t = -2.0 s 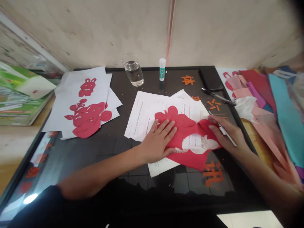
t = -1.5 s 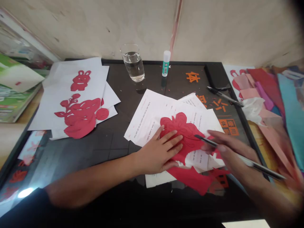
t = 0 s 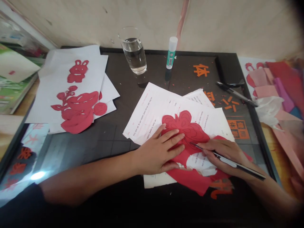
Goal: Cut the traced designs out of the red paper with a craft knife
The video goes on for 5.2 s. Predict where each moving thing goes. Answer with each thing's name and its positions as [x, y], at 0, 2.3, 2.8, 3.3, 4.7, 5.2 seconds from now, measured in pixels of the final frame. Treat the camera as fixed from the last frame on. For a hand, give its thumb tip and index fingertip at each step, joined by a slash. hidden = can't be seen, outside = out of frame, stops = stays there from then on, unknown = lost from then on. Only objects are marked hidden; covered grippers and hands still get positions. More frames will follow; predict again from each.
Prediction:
silver craft knife: [228, 161] [243, 162] [245, 169] [257, 173] [243, 171] [244, 153]
red paper with butterfly design: [188, 139] [191, 141] [191, 142] [193, 144] [193, 143] [191, 141]
left hand: [178, 167]/[184, 147] [189, 183]/[194, 151] [189, 179]/[195, 150] [190, 172]/[190, 156] [189, 170]/[192, 158] [188, 170]/[190, 158]
right hand: [206, 150]/[197, 146] [216, 153]/[204, 151] [218, 158]/[205, 154] [225, 157]/[218, 148] [214, 158]/[208, 152] [216, 155]/[207, 151]

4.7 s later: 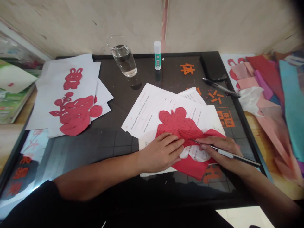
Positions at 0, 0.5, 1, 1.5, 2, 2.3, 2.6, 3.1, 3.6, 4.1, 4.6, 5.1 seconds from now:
silver craft knife: [226, 153] [225, 137] [221, 133] [220, 133] [222, 139] [224, 143] [225, 145] [224, 141] [225, 148] [224, 145] [223, 150] [216, 141]
left hand: [181, 158]/[183, 148] [180, 159]/[182, 149] [180, 158]/[182, 148] [180, 158]/[181, 148] [179, 158]/[179, 149] [178, 158]/[179, 150] [179, 157]/[179, 150] [179, 158]/[179, 150] [179, 157]/[179, 149] [185, 164]/[184, 147] [167, 149]/[167, 135] [183, 172]/[174, 159]
right hand: [203, 146]/[196, 140] [203, 142]/[195, 139] [201, 140]/[194, 138] [200, 139]/[193, 138] [201, 142]/[193, 139] [203, 144]/[194, 140] [204, 146]/[195, 140] [201, 143]/[195, 139] [203, 145]/[195, 140] [201, 143]/[193, 141] [203, 143]/[193, 141] [200, 140]/[192, 141]

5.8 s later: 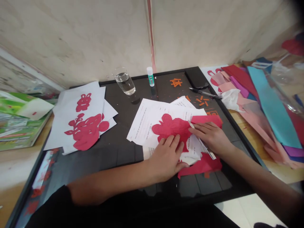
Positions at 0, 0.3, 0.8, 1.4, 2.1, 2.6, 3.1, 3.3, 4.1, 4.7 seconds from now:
silver craft knife: [203, 142] [197, 133] [211, 134] [209, 137] [209, 145] [216, 139] [206, 147] [209, 149] [204, 153] [200, 164]
red paper with butterfly design: [178, 133] [181, 134] [183, 139] [184, 139] [185, 139] [184, 140] [182, 146] [182, 146] [181, 150] [180, 150]
left hand: [189, 166]/[183, 144] [186, 153]/[186, 141] [183, 150]/[183, 138] [182, 151]/[183, 139] [181, 151]/[183, 140] [187, 158]/[183, 139] [182, 166]/[179, 148] [183, 166]/[180, 148] [179, 155]/[182, 139] [178, 154]/[181, 138]
right hand: [198, 134]/[189, 131] [193, 126]/[187, 127] [194, 131]/[189, 128] [195, 133]/[187, 129] [196, 138]/[187, 133] [201, 134]/[194, 127] [193, 139]/[184, 133] [193, 141]/[185, 135] [189, 143]/[185, 138] [188, 149]/[183, 142]

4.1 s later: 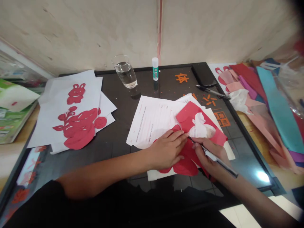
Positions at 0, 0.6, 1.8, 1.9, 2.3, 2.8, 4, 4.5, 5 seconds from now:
silver craft knife: [214, 158] [209, 169] [203, 136] [204, 137] [207, 133] [207, 134] [189, 145] [195, 134] [215, 130]
red paper with butterfly design: [187, 152] [185, 152] [185, 149] [185, 149] [184, 148] [184, 146] [180, 149] [182, 148] [187, 147]
left hand: [184, 157]/[187, 140] [184, 156]/[186, 139] [182, 155]/[182, 145] [182, 155]/[182, 145] [177, 144]/[179, 141] [178, 149]/[176, 141] [177, 147]/[172, 147] [178, 149]/[171, 146] [180, 150]/[181, 145]
right hand: [197, 145]/[192, 140] [195, 152]/[190, 145] [187, 130]/[196, 126] [188, 130]/[196, 126] [190, 127]/[199, 124] [192, 127]/[200, 124] [183, 140]/[182, 140] [183, 129]/[189, 127] [205, 125]/[211, 123]

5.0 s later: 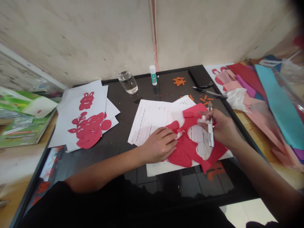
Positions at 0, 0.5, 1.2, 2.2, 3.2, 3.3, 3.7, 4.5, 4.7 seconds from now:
silver craft knife: [210, 129] [200, 129] [200, 131] [205, 132] [206, 137] [206, 137] [206, 139] [205, 132] [203, 131]
left hand: [176, 148]/[178, 143] [178, 149]/[179, 142] [181, 147]/[183, 141] [180, 150]/[184, 146] [181, 149]/[183, 141] [181, 149]/[185, 136] [181, 149]/[183, 135] [180, 148]/[185, 140] [181, 147]/[184, 139]
right hand: [201, 124]/[206, 122] [197, 124]/[196, 127] [195, 124]/[196, 129] [198, 127]/[201, 131] unknown

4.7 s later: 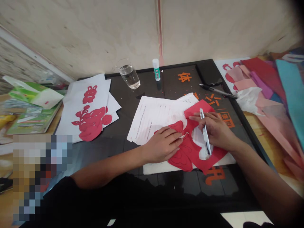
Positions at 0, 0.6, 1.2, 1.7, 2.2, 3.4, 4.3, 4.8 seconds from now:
silver craft knife: [205, 133] [204, 137] [202, 132] [207, 127] [229, 123] [264, 139] [198, 139] [197, 141]
red paper with butterfly design: [185, 149] [185, 149] [185, 151] [185, 149] [177, 149] stops
red paper offcut: hidden hidden hidden hidden [222, 145] [228, 109] stops
white printed backing sheets: [166, 121] [166, 121] [166, 121] [166, 121] [176, 124] [174, 125] stops
left hand: [179, 148]/[184, 140] [179, 143]/[184, 134] [183, 153]/[187, 140] [185, 155]/[186, 136] [166, 142]/[166, 125] [157, 150]/[162, 144] [169, 155]/[171, 141] [172, 159]/[174, 141]
right hand: [201, 130]/[199, 130] [200, 132]/[200, 133] [198, 126]/[199, 130] [205, 121]/[204, 127] [221, 109]/[228, 115] [239, 129]/[225, 128] [181, 132]/[178, 129] [181, 134]/[177, 130]

